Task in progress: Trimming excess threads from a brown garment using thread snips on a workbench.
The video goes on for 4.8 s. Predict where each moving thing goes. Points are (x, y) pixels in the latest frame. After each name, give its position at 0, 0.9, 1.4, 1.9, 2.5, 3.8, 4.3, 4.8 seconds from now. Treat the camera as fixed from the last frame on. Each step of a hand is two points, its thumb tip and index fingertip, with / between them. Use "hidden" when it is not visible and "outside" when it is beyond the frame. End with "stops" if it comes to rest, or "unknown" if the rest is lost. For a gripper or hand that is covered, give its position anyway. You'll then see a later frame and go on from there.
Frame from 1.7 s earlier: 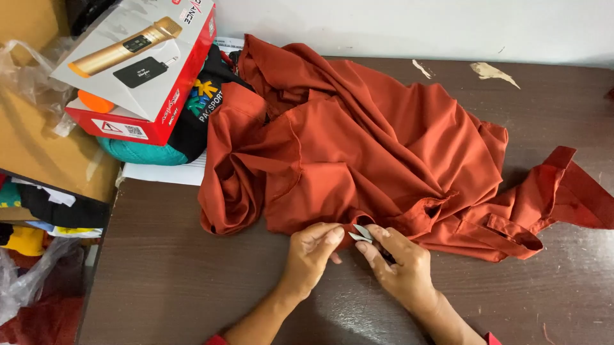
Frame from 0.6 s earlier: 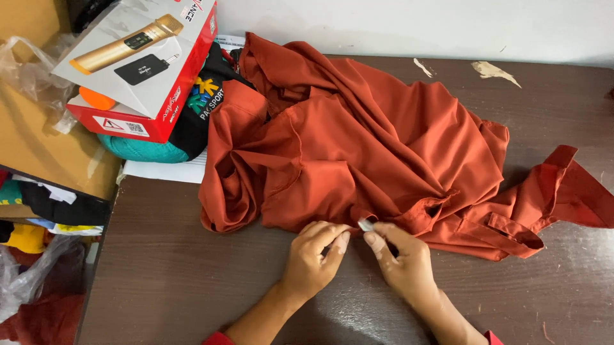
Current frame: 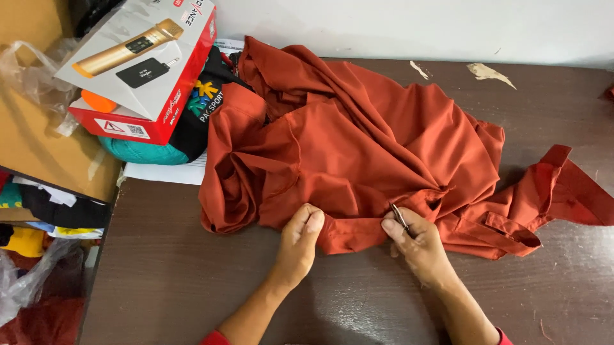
thread snips with black handle: (402, 220) (370, 248) (391, 235) (400, 268) (378, 251) (379, 247) (345, 296) (370, 240)
left hand: (318, 217)/(318, 232) (316, 212)/(316, 228) (352, 246)/(352, 230) (336, 221)/(352, 227) (334, 218)/(326, 240) (339, 226)/(345, 237) (330, 216)/(327, 227) (333, 222)/(333, 236)
right hand: (385, 223)/(383, 228) (362, 249)/(359, 225) (378, 229)/(379, 231) (398, 246)/(385, 237) (363, 243)/(364, 244) (360, 243)/(353, 241) (345, 296)/(331, 291) (360, 243)/(368, 227)

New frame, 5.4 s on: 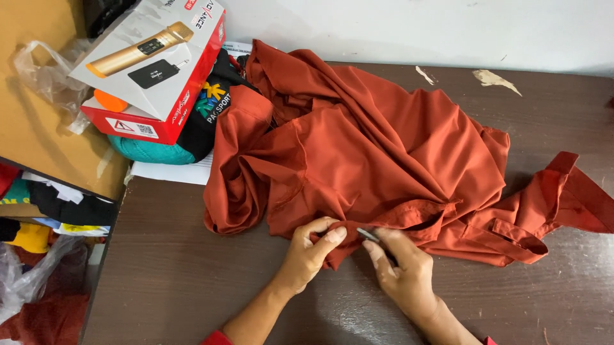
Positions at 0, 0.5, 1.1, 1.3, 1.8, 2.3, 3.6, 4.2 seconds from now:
thread snips with black handle: (378, 242) (433, 228) (375, 258) (381, 281) (388, 245) (401, 235) (378, 267) (414, 224)
left hand: (344, 229)/(344, 244) (348, 252)/(361, 238) (351, 238)/(360, 237) (345, 230)/(350, 238) (347, 235)/(355, 239) (357, 246)/(365, 245) (345, 241)/(360, 231) (365, 255)/(372, 246)
right hand: (368, 245)/(372, 232) (419, 218)/(418, 219) (358, 264)/(373, 239) (354, 284)/(376, 289) (371, 239)/(375, 224) (386, 225)/(380, 218) (358, 267)/(363, 266) (396, 212)/(413, 208)

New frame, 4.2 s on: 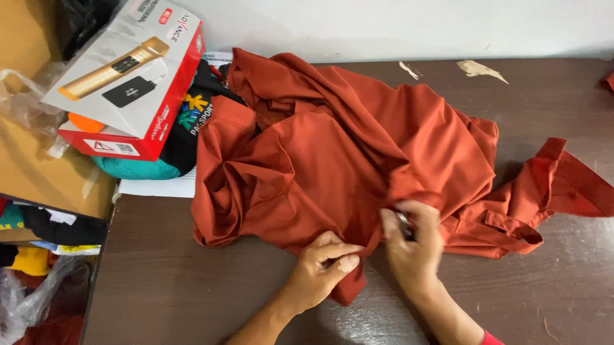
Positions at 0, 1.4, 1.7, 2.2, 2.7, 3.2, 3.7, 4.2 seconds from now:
thread snips with black handle: (404, 224) (369, 291) (374, 249) (372, 252) (379, 251) (375, 257) stops
left hand: (355, 259)/(362, 250) (339, 247)/(350, 240) (344, 251)/(329, 267) (345, 251)/(350, 263) (347, 255)/(357, 245) (348, 259)/(354, 241) (348, 255)/(360, 244) (347, 255)/(361, 248)
right hand: (385, 213)/(401, 208) (359, 315)/(351, 297) (363, 260)/(378, 248) (361, 263)/(372, 249) (366, 262)/(390, 262) (362, 268)/(377, 261) (367, 266)/(385, 264) (366, 268)/(387, 265)

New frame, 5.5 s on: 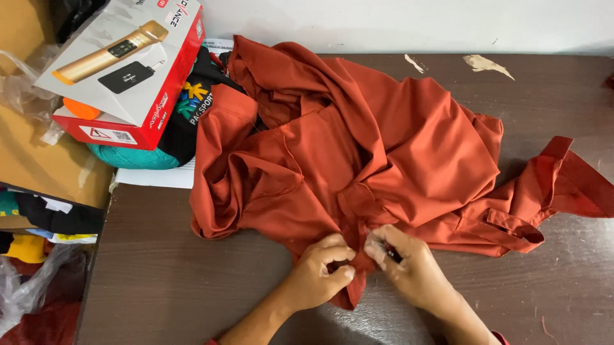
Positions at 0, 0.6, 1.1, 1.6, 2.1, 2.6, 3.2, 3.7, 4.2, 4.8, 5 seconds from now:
thread snips with black handle: (390, 251) (393, 263) (384, 241) (375, 247) (380, 247) (374, 250) (374, 252) (379, 271) (406, 228) (398, 237) (391, 253)
left hand: (352, 267)/(354, 264) (347, 245)/(353, 240) (339, 236)/(349, 235) (341, 238)/(350, 238) (342, 241)/(353, 238) (340, 242)/(353, 233) (352, 251)/(359, 253) (347, 246)/(355, 243) (344, 243)/(352, 243) (352, 253)/(360, 249) (348, 243)/(346, 217)
right hand: (366, 249)/(368, 255) (364, 269)/(369, 274) (371, 255)/(381, 233) (363, 257)/(374, 243) (369, 256)/(374, 241) (364, 262)/(372, 243) (355, 270)/(364, 256) (357, 285)/(349, 254) (391, 227)/(395, 219) (380, 235)/(379, 218) (365, 250)/(367, 263)

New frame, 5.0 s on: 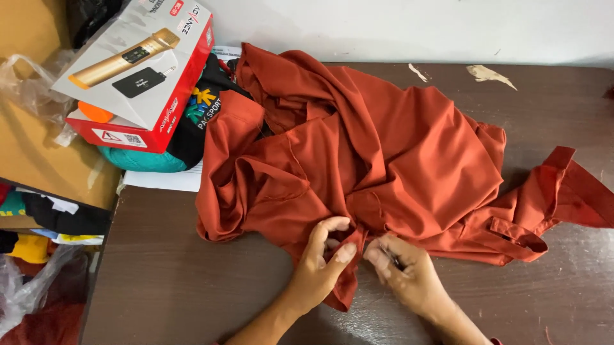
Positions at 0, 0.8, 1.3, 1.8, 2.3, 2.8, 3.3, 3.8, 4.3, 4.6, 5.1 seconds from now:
thread snips with black handle: (393, 258) (407, 242) (418, 232) (407, 250) (394, 256) (393, 259) (393, 252) (371, 267) (386, 283) (393, 254) (401, 242)
left hand: (351, 247)/(349, 221) (360, 260)/(370, 253) (349, 270)/(373, 256) (352, 257)/(367, 241) (348, 254)/(363, 238) (346, 246)/(356, 235) (347, 247)/(357, 239) (349, 250)/(361, 239) (345, 247)/(356, 235) (352, 254)/(364, 242) (307, 225)/(317, 218)
right hand: (368, 255)/(370, 267) (383, 239)/(382, 248) (396, 225)/(394, 238) (388, 242)/(388, 236) (373, 252)/(373, 255) (371, 260)/(377, 269) (372, 254)/(365, 236) (368, 268)/(359, 255) (360, 299)/(364, 299) (371, 249)/(373, 250) (381, 245)/(392, 248)

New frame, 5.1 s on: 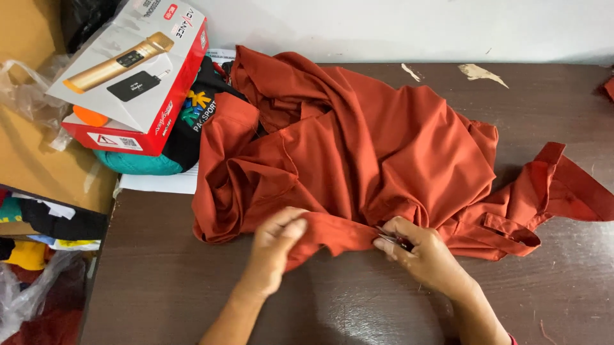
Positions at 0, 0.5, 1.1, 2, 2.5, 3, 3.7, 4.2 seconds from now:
thread snips with black handle: (396, 240) (480, 209) (476, 210) (428, 208) (389, 247) (446, 212) (425, 236) (393, 255)
left hand: (303, 224)/(313, 217) (305, 222)/(313, 225) (402, 332)/(419, 301) (300, 238)/(309, 244) (317, 235)/(345, 229) (283, 229)/(276, 249) (304, 235)/(314, 220) (322, 234)/(337, 239)
right hand: (377, 243)/(387, 246) (474, 191)/(461, 190) (492, 187)/(482, 189) (409, 204)/(409, 219) (370, 259)/(366, 219) (427, 213)/(413, 212) (397, 228)/(393, 212) (377, 252)/(371, 238)

